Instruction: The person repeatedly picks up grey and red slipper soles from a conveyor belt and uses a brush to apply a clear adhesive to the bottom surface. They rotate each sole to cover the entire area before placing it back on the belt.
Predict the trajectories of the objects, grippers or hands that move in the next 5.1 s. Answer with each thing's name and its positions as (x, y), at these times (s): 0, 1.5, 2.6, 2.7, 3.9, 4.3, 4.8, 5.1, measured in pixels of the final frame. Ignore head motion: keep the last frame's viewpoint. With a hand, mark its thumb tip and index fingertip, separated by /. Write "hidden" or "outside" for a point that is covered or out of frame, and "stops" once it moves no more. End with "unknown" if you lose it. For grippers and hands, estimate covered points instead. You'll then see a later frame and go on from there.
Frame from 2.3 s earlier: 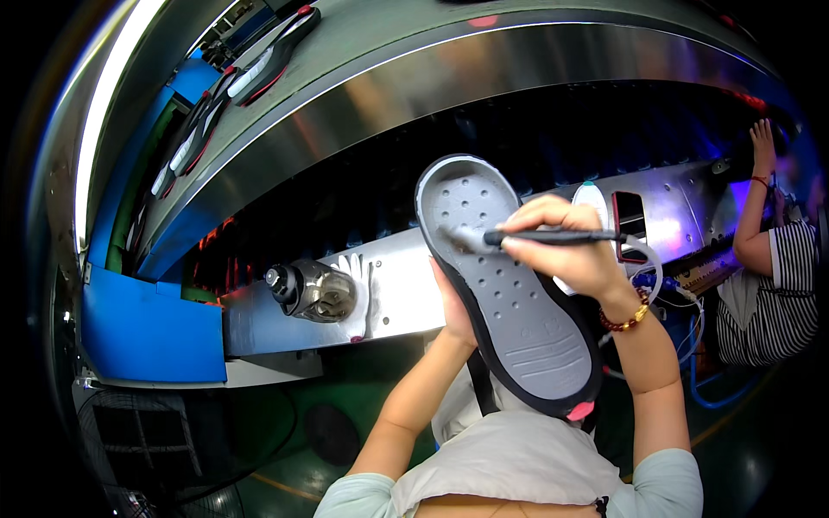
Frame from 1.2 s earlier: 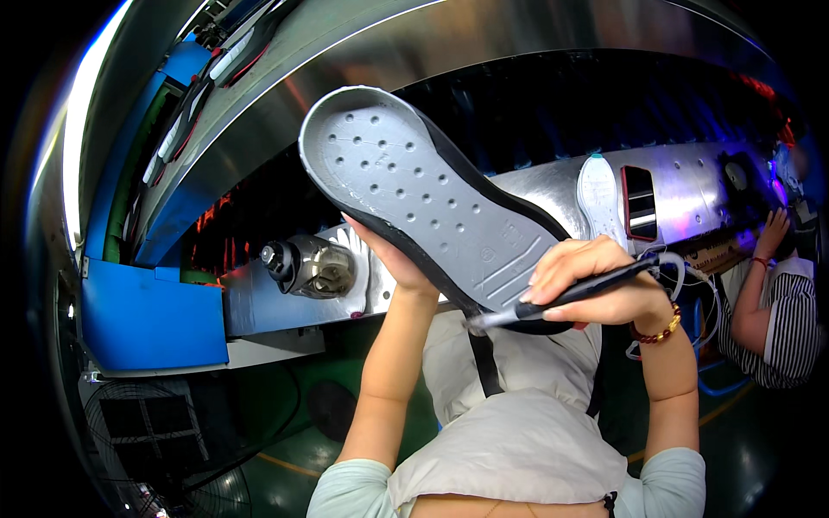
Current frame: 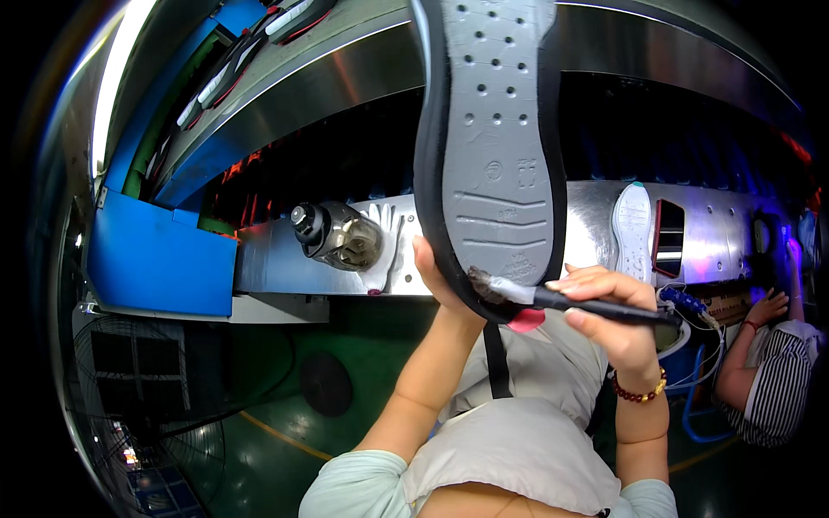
black-handled glue brush: (570, 302) (576, 346) (634, 314) (643, 325) (593, 309) (602, 277) (603, 289) (602, 300)
grey and red slipper sole: (492, 149) (550, 161) (538, 277) (525, 276) (514, 237) (543, 244) (494, 202) (478, 192)
left hand: (397, 246)/(468, 190) (413, 210)/(472, 182) (456, 245)/(491, 248) (432, 239)/(470, 240) (445, 203)/(513, 192) (459, 201)/(543, 181) (415, 197)/(496, 148) (401, 191)/(483, 121)
right hand: (566, 318)/(567, 299) (574, 360)/(569, 343) (620, 332)/(614, 319) (624, 347)/(618, 332) (576, 316)/(572, 300) (583, 290)/(575, 268) (590, 306)/(586, 287) (592, 316)/(588, 300)

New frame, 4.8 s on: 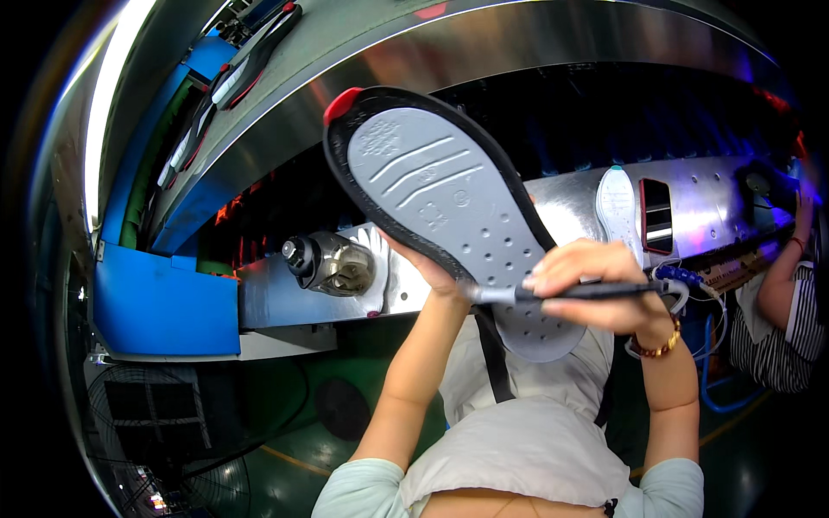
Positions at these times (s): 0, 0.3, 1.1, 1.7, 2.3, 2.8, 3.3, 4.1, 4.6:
black-handled glue brush: (563, 293) (568, 302) (594, 292) (583, 307) (608, 312) (612, 300) (617, 279) (551, 240) (574, 167)
grey and red slipper sole: (453, 220) (431, 215) (409, 199) (506, 166) (548, 262) (529, 280) (514, 269) (515, 235) (501, 232)
left hand: (375, 228)/(450, 166) (357, 226)/(430, 144) (318, 217)/(379, 148) (424, 228)/(470, 207) (515, 240)/(530, 264) (494, 263)/(509, 277) (425, 279)/(451, 282) (483, 233)/(505, 246) (467, 234)/(496, 241)
right hand: (553, 310)/(543, 293) (560, 319)/(551, 304) (596, 313)/(591, 292) (574, 332)/(565, 313) (600, 343)/(584, 336) (604, 320)/(593, 317) (615, 295)/(606, 283) (518, 242)/(532, 260) (558, 151)/(558, 168)

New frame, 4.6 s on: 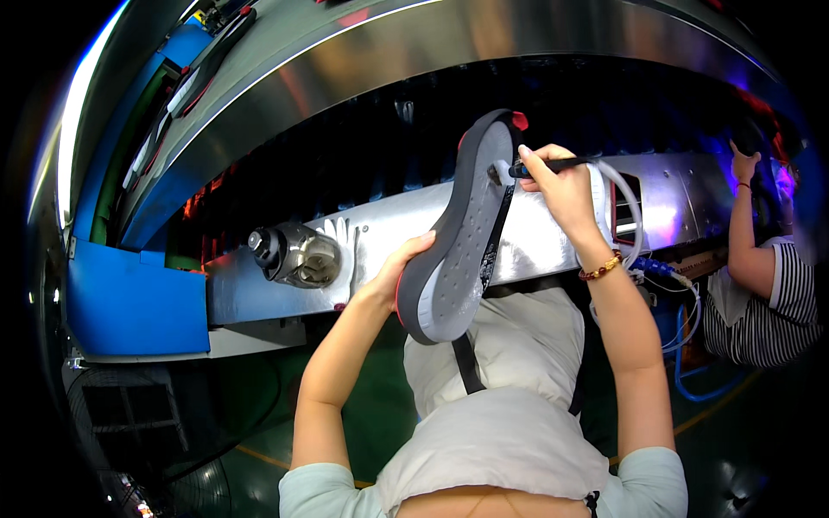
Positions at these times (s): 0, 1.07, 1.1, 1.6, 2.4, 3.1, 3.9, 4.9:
black-handled glue brush: (541, 167) (535, 222) (535, 226) (612, 187) (616, 226) (618, 221) (618, 218) (642, 220)
grey and red slipper sole: (466, 231) (473, 228) (473, 227) (478, 231) (259, 27) (245, 50) stops
grey and red slipper sole: hidden outside outside outside outside outside outside (505, 228)
left hand: (431, 233)/(462, 240) (429, 236)/(462, 231) (430, 235)/(463, 230) (409, 250)/(445, 248) (217, 31)/(237, 43) outside outside (427, 322)/(460, 267)
right hand: (525, 151)/(525, 167) (551, 215)/(535, 209) (541, 223)/(529, 215) (648, 198)/(624, 177) (642, 235)/(627, 222) (643, 229)/(626, 219) (641, 226)/(629, 215) (648, 227)/(646, 215)

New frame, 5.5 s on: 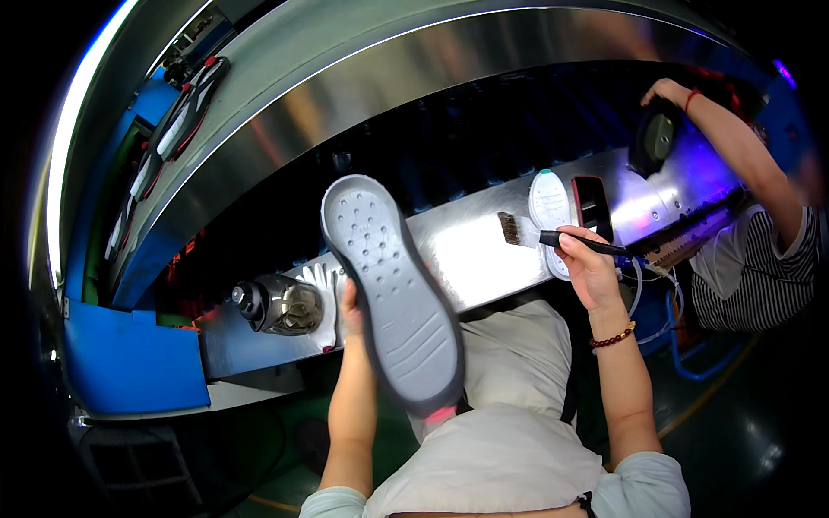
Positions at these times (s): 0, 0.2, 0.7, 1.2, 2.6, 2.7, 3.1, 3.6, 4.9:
black-handled glue brush: (560, 240) (522, 238) (469, 206) (507, 332) (519, 313) (524, 287) (530, 301) (505, 281) (493, 290)
grey and red slipper sole: (392, 298) (424, 271) (455, 279) (399, 268) (369, 249) (367, 248) (355, 239) (380, 183) (416, 192)
left hand: (348, 282)/(394, 255) (358, 264)/(412, 236) (385, 268)/(441, 229) (336, 268)/(382, 228) (294, 271)/(357, 186) (291, 269)/(350, 186) (269, 260)/(312, 195) (310, 316)/(368, 210) (332, 251)/(369, 210)
right hand: (567, 241)/(560, 228) (519, 240)/(513, 226) (460, 209)/(455, 199) (498, 345)/(490, 333) (512, 331)/(501, 319) (521, 306)/(513, 289) (527, 319)/(517, 306) (521, 290)/(513, 270) (491, 308)/(482, 290)

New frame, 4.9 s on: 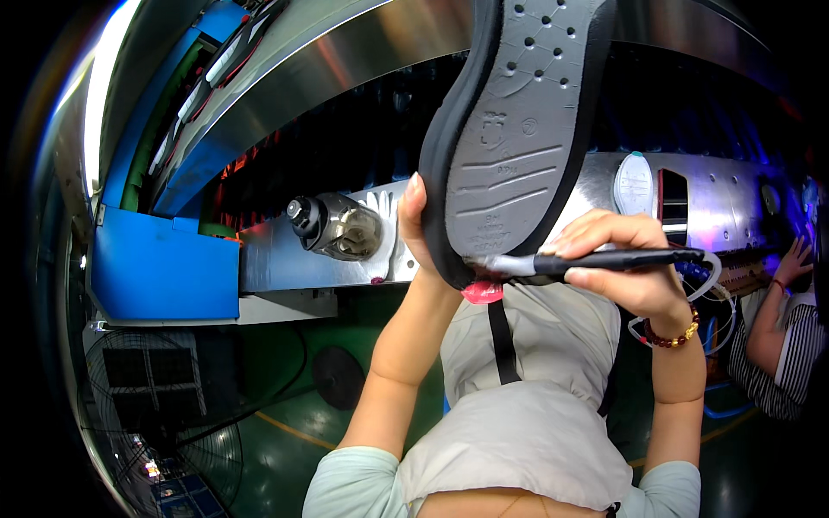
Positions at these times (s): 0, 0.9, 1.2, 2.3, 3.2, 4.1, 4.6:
black-handled glue brush: (576, 263) (623, 285) (631, 264) (581, 153) (585, 230) (604, 317) (602, 295)
grey and red slipper sole: (516, 136) (559, 252) (547, 255) (534, 219) (526, 215) (435, 168) (433, 154)
left hand: (409, 181)/(459, 145) (502, 218)/(535, 234) (472, 227)/(512, 235) (475, 182)/(546, 179) (430, 194)/(509, 162) (339, 186)/(425, 96) (327, 176)/(422, 89)
right hand: (570, 282)/(566, 261) (601, 309)/(590, 298) (616, 289)/(599, 274) (572, 151)/(571, 141) (570, 244)/(565, 223) (595, 337)/(590, 318) (587, 314)/(583, 296)

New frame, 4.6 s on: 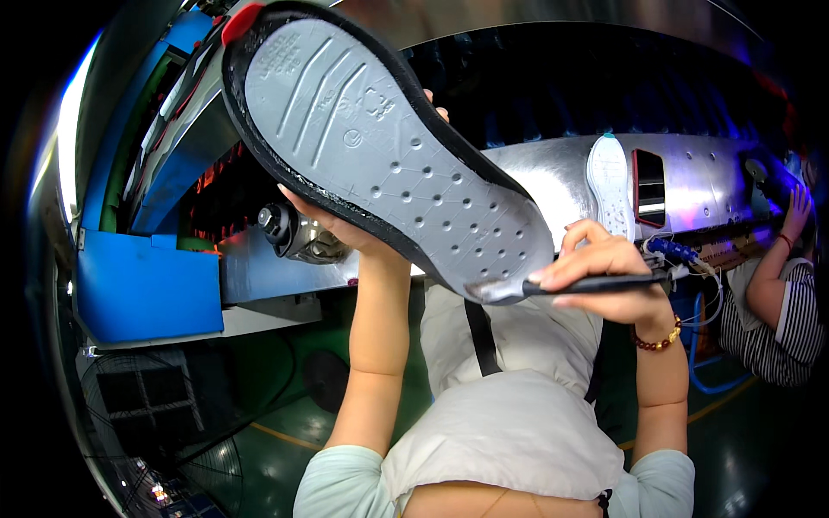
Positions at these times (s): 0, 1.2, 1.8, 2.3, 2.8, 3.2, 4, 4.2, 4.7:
black-handled glue brush: (570, 285) (559, 305) (588, 279) (622, 251) (567, 234) (596, 226) (636, 226) (622, 219) (633, 218)
grey and red slipper sole: (382, 155) (520, 230) (499, 255) (496, 238) (494, 223) (492, 214) outside stops
left hand: (280, 190)/(369, 91) (481, 204)/(506, 222) (458, 220)/(482, 240) unknown
right hand: (556, 305)/(550, 287) (554, 326)/(540, 318) (590, 293)/(573, 288) (613, 277)/(605, 262) (574, 243)/(560, 224) (582, 223)/(581, 205) (647, 228)/(641, 218) (627, 228)/(630, 211) (636, 223)/(636, 207)

